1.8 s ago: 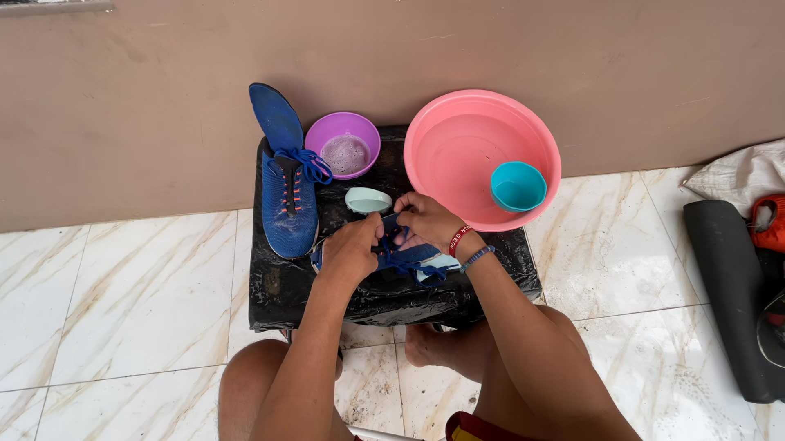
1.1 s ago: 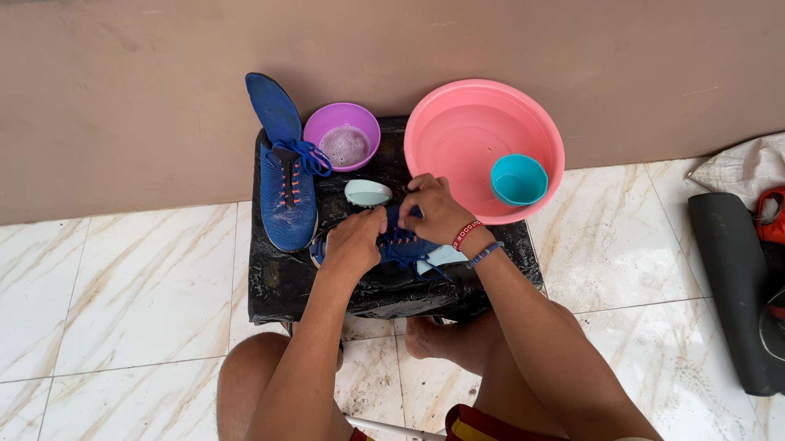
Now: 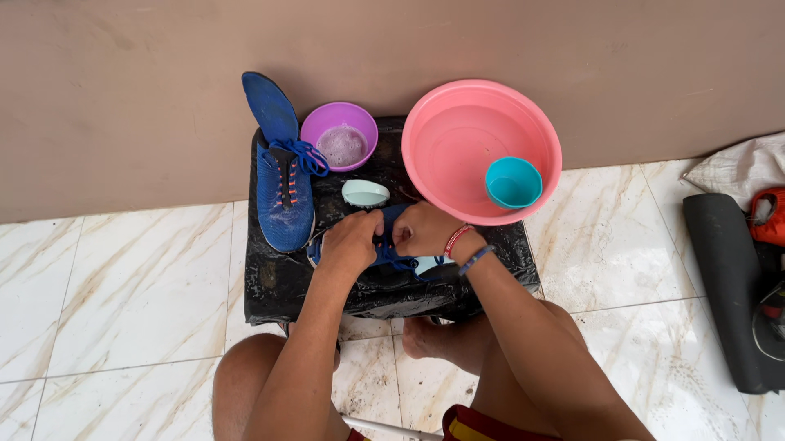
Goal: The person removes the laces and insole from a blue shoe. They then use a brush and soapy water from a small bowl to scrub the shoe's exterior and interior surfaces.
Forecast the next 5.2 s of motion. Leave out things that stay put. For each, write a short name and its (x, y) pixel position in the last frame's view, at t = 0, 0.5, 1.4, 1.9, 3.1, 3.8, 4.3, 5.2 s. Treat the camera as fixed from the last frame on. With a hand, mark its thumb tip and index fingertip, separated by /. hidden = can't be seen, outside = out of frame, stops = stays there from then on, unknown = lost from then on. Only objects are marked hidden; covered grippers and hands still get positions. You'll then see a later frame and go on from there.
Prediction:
blue shoelace: (397, 251) (409, 236) (403, 253) (404, 255) (406, 256) (414, 258) (418, 263) (411, 257)
left hand: (372, 244)/(376, 234) (372, 243)/(372, 236) (379, 247)/(382, 248) (380, 246)/(384, 249) (374, 248)/(375, 244) (373, 251)/(377, 243) (384, 262)/(385, 241) (381, 252)/(377, 227)
right hand: (395, 250)/(398, 246) (430, 196)/(425, 203) (393, 230)/(394, 231) (392, 243)/(402, 238) (400, 239)/(398, 239) (395, 236)/(405, 235) (399, 251)/(403, 246) (405, 240)/(404, 239)

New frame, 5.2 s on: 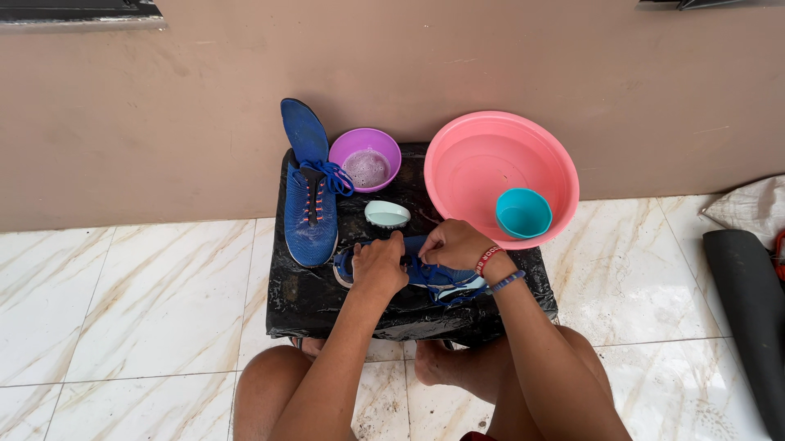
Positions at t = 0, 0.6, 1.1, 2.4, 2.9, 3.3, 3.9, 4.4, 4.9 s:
blue shoelace: (429, 273) (430, 268) (432, 270) (439, 265) (433, 259) (446, 259) (436, 275) (436, 272) (440, 261)
left hand: (400, 268)/(397, 243) (404, 267)/(403, 247) (404, 271)/(408, 240) (404, 270)/(408, 238) (402, 270)/(405, 239) (408, 270)/(405, 249) (408, 271)/(408, 254) (410, 262)/(408, 256) (408, 266)/(397, 253)
right hand: (425, 257)/(422, 256) (416, 251)/(428, 254) (422, 256)/(423, 251) (430, 249)/(432, 241) (424, 233)/(427, 234) (462, 212)/(471, 225) (421, 260)/(427, 260) (424, 257)/(430, 263) (421, 243)/(421, 252)

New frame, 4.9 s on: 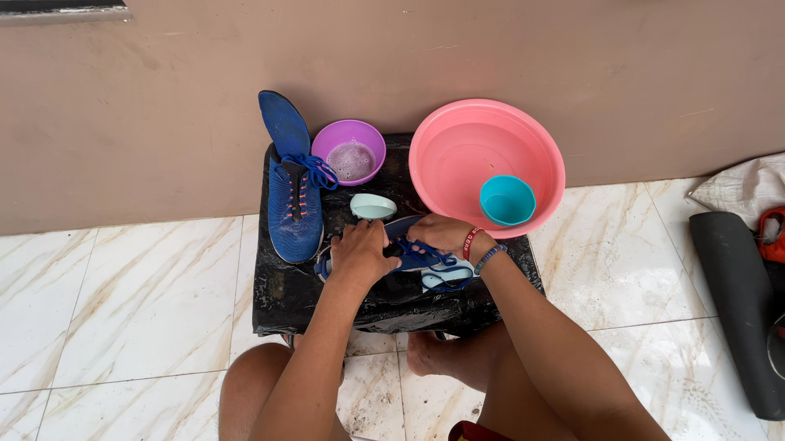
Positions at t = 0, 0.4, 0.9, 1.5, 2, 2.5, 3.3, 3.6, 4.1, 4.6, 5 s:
blue shoelace: (427, 254) (420, 259) (424, 268) (422, 267) (422, 272) (420, 269) (420, 269) (416, 264) (416, 267) (407, 260) (415, 268)
left hand: (394, 260)/(382, 247) (389, 250)/(383, 238) (386, 249)/(382, 222) (382, 250)/(384, 226) (382, 246)/(387, 231) (378, 241)/(384, 234) (380, 237)/(385, 233) stops
right hand: (407, 236)/(408, 246) (401, 240)/(410, 242) (400, 243)/(406, 240) (400, 253)/(408, 250) (396, 246)/(403, 245) (392, 249)/(399, 246) (394, 259)/(400, 254) (398, 245)/(408, 243) (403, 241)/(410, 238) (419, 290)/(417, 285) (400, 250)/(410, 249)

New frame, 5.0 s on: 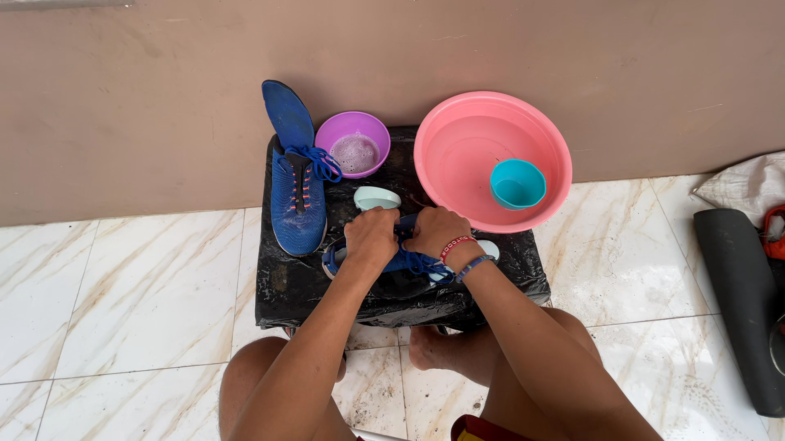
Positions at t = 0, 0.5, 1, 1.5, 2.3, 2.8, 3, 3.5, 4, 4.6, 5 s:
blue shoelace: (421, 262) (416, 272) (418, 263) (418, 269) (407, 274) (411, 288) (412, 274) (416, 275) (417, 268) stops
left hand: (390, 232)/(393, 228) (393, 231)/(392, 227) (395, 230)/(393, 227) (391, 227)/(389, 229) (390, 229)/(392, 228) (393, 235)/(393, 225) (392, 235)/(393, 224) (408, 248)/(401, 229) (405, 244)/(401, 236) (399, 231)/(399, 234) (406, 252)/(398, 232)
right hand: (405, 244)/(415, 243) (404, 266)/(412, 266) (413, 241)/(421, 240) (406, 244)/(411, 242) (406, 239)/(417, 241) (417, 284)/(430, 282) (420, 274)/(429, 275) (416, 244)/(413, 238) (415, 233)/(417, 237) (416, 232)/(423, 237) (424, 226)/(431, 230)

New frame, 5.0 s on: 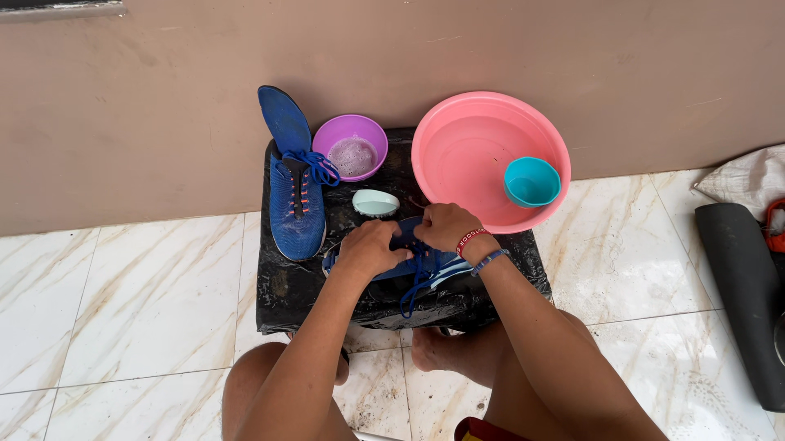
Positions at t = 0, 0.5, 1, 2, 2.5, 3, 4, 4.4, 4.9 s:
blue shoelace: (420, 267) (415, 273) (414, 264) (415, 265) (417, 261) (415, 254) (434, 225) (412, 254) (408, 264)
left hand: (405, 254)/(396, 234) (400, 266)/(397, 248) stops
right hand: (422, 228)/(429, 232) (411, 246)/(418, 251) (415, 229)/(415, 243) (422, 238)/(426, 242) (416, 230)/(414, 230) (428, 225)/(425, 205) (473, 170)/(472, 170) (419, 241)/(413, 232) (421, 245)/(425, 240)

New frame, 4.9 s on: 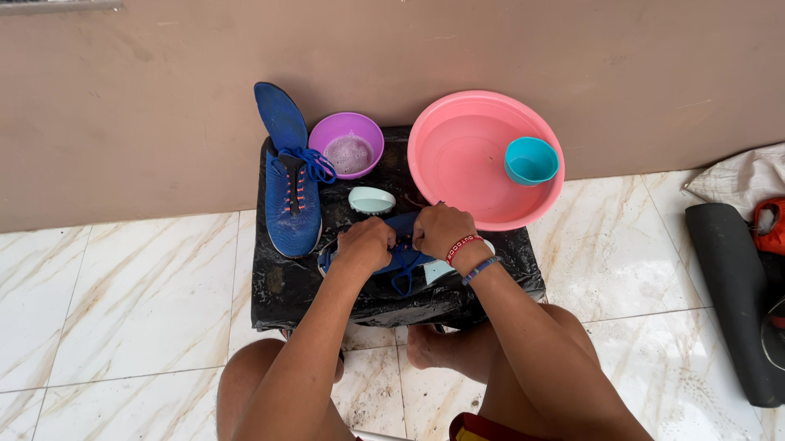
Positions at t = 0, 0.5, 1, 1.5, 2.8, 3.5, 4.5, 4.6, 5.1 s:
blue shoelace: (404, 261) (409, 254) (404, 219) (397, 239) (406, 251) (412, 254) (412, 251) (414, 256) (413, 262)
left hand: (389, 253)/(393, 246) (392, 258)/(397, 245) (382, 189)/(395, 190) (351, 200)/(354, 170) (407, 229)/(407, 214) (403, 228)/(402, 232) stops
right hand: (417, 242)/(421, 238) (420, 226)/(421, 226) (408, 195)/(414, 183) (419, 235)/(417, 234) (417, 231)/(420, 240) (414, 239)/(420, 242) (418, 254)/(425, 257) (414, 243)/(425, 248) (409, 254)/(417, 260)

